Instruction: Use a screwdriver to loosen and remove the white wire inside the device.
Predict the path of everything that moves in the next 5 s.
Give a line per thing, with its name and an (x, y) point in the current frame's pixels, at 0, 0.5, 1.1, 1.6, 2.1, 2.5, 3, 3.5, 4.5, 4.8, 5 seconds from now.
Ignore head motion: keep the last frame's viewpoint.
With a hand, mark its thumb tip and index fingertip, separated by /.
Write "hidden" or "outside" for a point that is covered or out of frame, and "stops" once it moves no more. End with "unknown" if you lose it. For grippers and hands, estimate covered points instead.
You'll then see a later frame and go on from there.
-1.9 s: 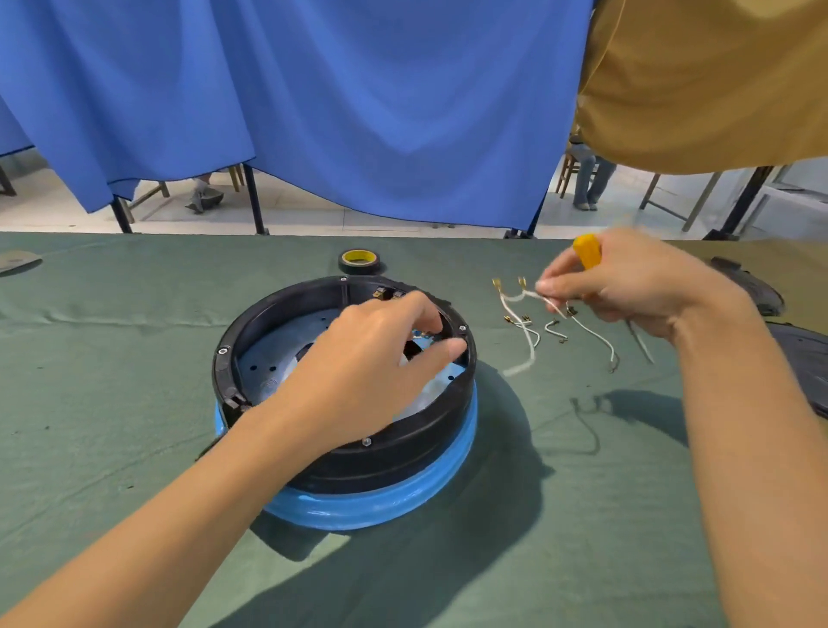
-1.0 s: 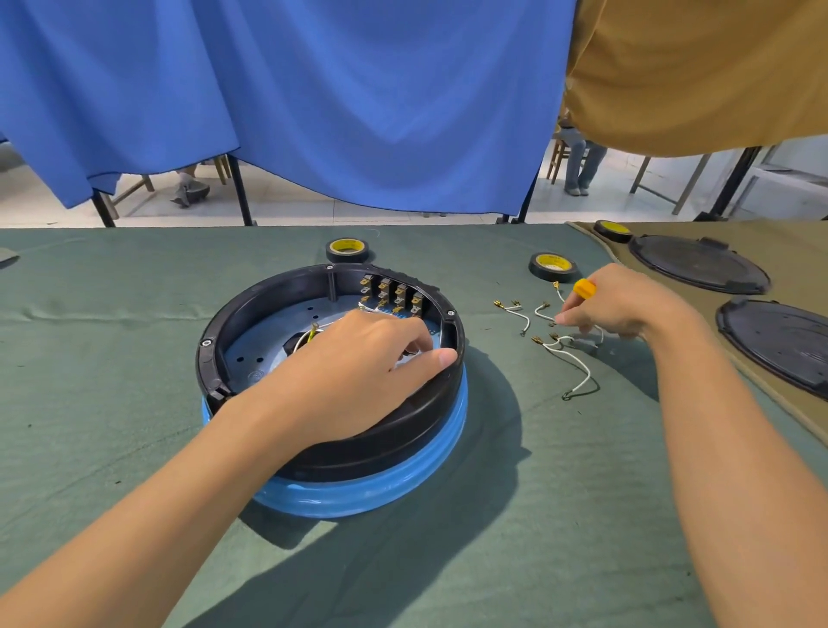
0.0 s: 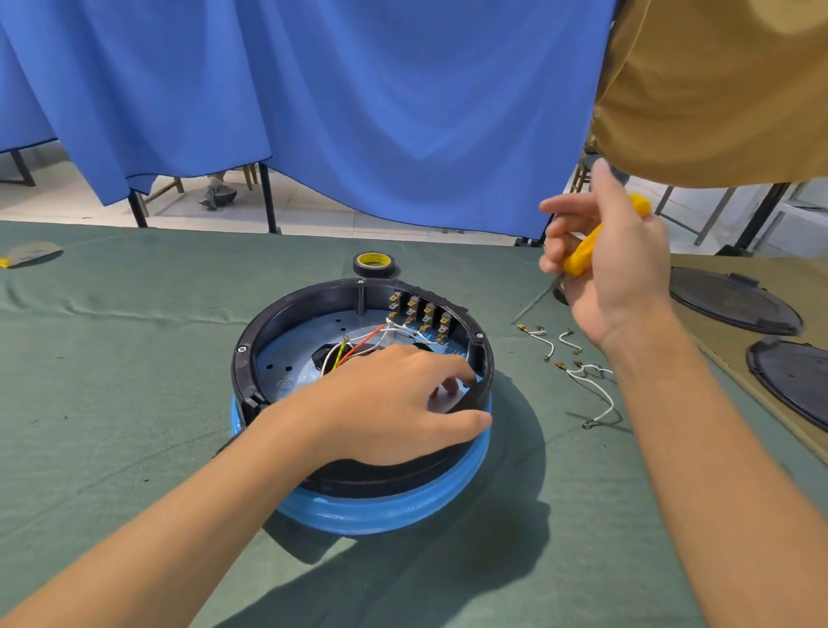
yellow-handled screwdriver: (582, 256) (491, 284) (481, 290) (479, 294) (486, 287) (489, 285) (490, 293) (477, 300) (457, 276) (466, 263) (467, 267)
left hand: (489, 411)/(478, 383) (483, 392)/(428, 367) (489, 388)/(483, 332) (495, 391)/(501, 327) (480, 383)/(498, 330) (478, 386)/(498, 333) (480, 388)/(498, 333) (483, 390)/(501, 334) (483, 389)/(502, 329) (484, 391)/(503, 331) (482, 396)/(505, 333)
right hand: (592, 168)/(540, 211) (467, 242)/(476, 289) (466, 264)/(477, 299) (462, 272)/(473, 303) (479, 267)/(475, 295) (488, 260)/(483, 289) (486, 266)/(474, 294) (469, 274)/(468, 308) (449, 246)/(454, 280) (463, 242)/(463, 265) (464, 247)/(465, 275)

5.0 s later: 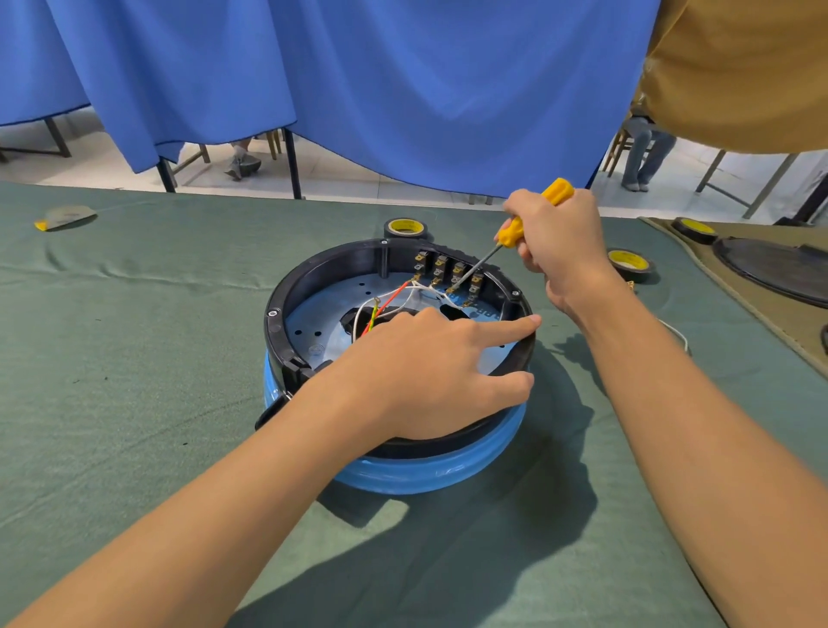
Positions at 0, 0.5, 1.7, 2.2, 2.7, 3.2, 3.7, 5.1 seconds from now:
yellow-handled screwdriver: (512, 232) (515, 247) (515, 239) (517, 247) (507, 259) (491, 260) stops
right hand: (510, 209)/(509, 241) (517, 218)/(502, 252) (518, 206)/(511, 242) (520, 225)/(514, 254) (511, 232)/(515, 269) (489, 225)/(499, 262) (480, 212)/(489, 255) (479, 219)/(490, 262)

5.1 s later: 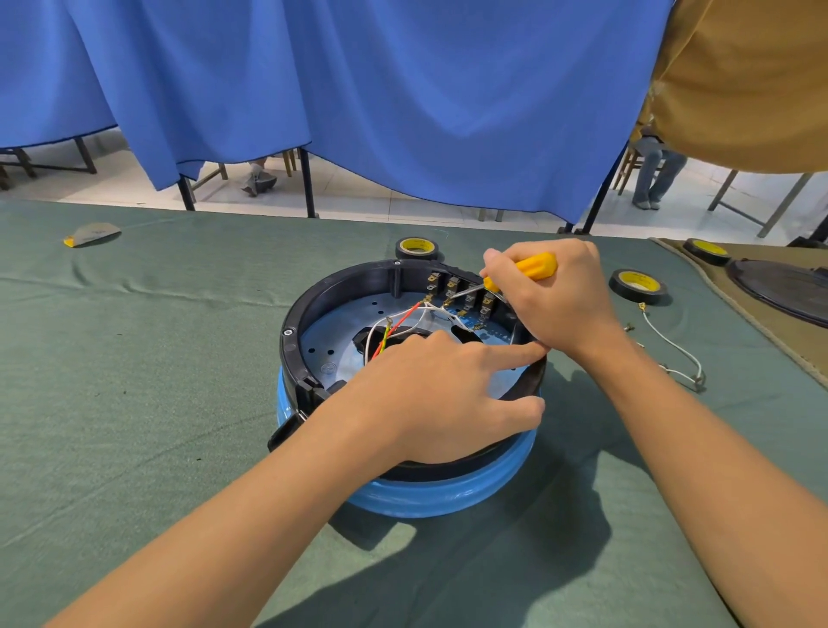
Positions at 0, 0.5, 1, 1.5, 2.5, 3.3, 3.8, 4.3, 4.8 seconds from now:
yellow-handled screwdriver: (499, 280) (508, 261) (503, 265) (497, 272) (507, 268) (488, 267) (478, 274) (475, 243) (486, 266)
right hand: (490, 242)/(501, 284) (513, 237)/(500, 263) (509, 235)/(501, 266) (502, 234)/(510, 277) (514, 237)/(512, 270) (482, 227)/(494, 274) (468, 236)/(478, 277) (478, 214)/(480, 239) (489, 235)/(488, 268)

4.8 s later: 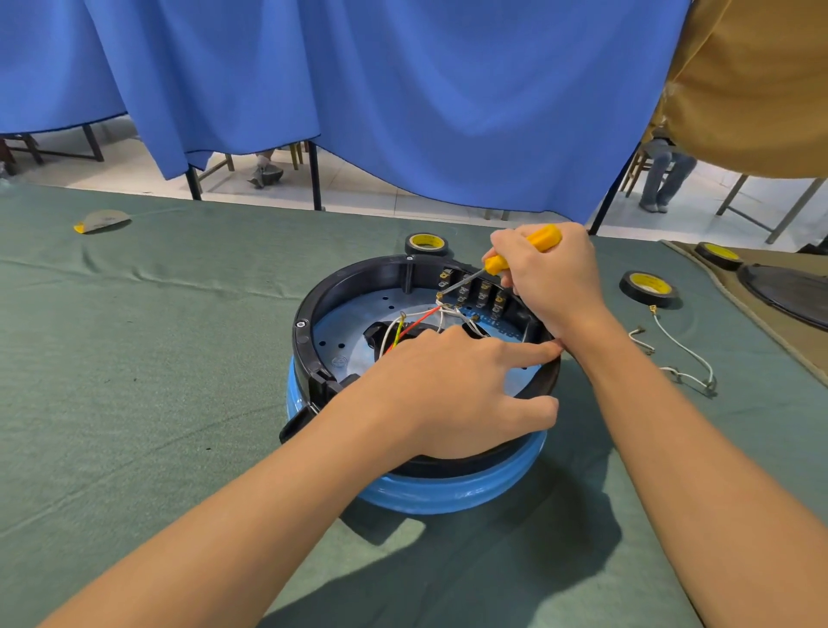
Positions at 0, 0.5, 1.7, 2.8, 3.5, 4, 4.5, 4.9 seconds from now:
yellow-handled screwdriver: (498, 263) (496, 261) (543, 230) (480, 259) (513, 352) (476, 431) (433, 420) (427, 421)
left hand: (560, 390)/(576, 331) (559, 392)/(574, 333) (553, 379)/(547, 333) (348, 287)/(370, 280) (356, 321)/(373, 342) (321, 349)/(344, 301) (319, 343)/(342, 283) (338, 339)/(343, 280)
right hand: (502, 232)/(499, 265) (497, 225)/(500, 264) (523, 185)/(529, 237) (471, 215)/(462, 263) (504, 309)/(500, 338) (461, 389)/(459, 411) (403, 385)/(396, 406) (407, 390)/(407, 417)

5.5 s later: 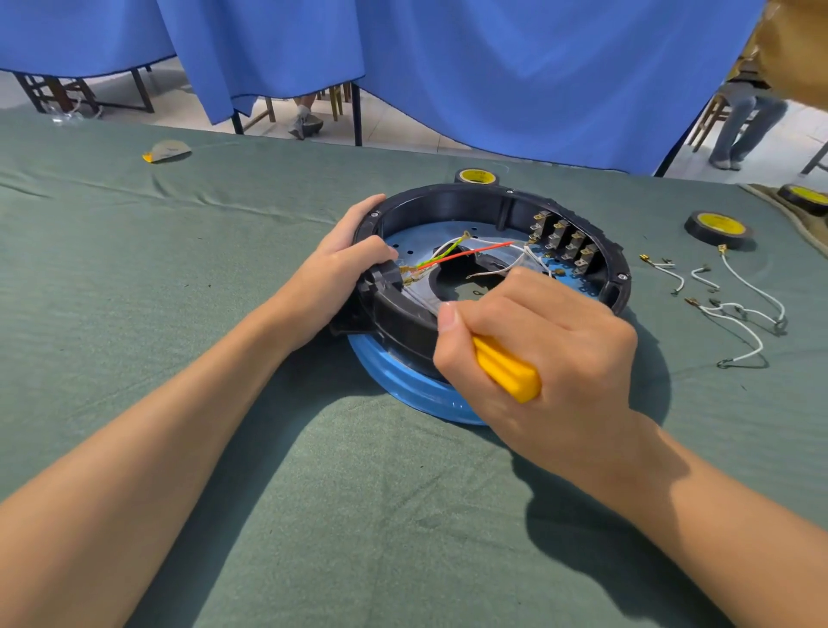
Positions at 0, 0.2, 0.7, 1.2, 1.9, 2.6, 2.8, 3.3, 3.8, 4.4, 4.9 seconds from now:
yellow-handled screwdriver: (476, 350) (482, 345) (468, 351) (483, 339) (486, 337) (478, 325) (491, 330) (491, 329) (497, 327) (498, 317) (500, 326)
right hand: (458, 292)/(471, 331) (461, 289)/(471, 325) (451, 292)/(470, 332) (465, 282)/(474, 321) (470, 282)/(481, 326) (467, 276)/(479, 317) (476, 277)/(483, 321) (473, 277)/(481, 321) (481, 271)/(486, 322) (487, 268)/(495, 317) (483, 272)/(484, 321)

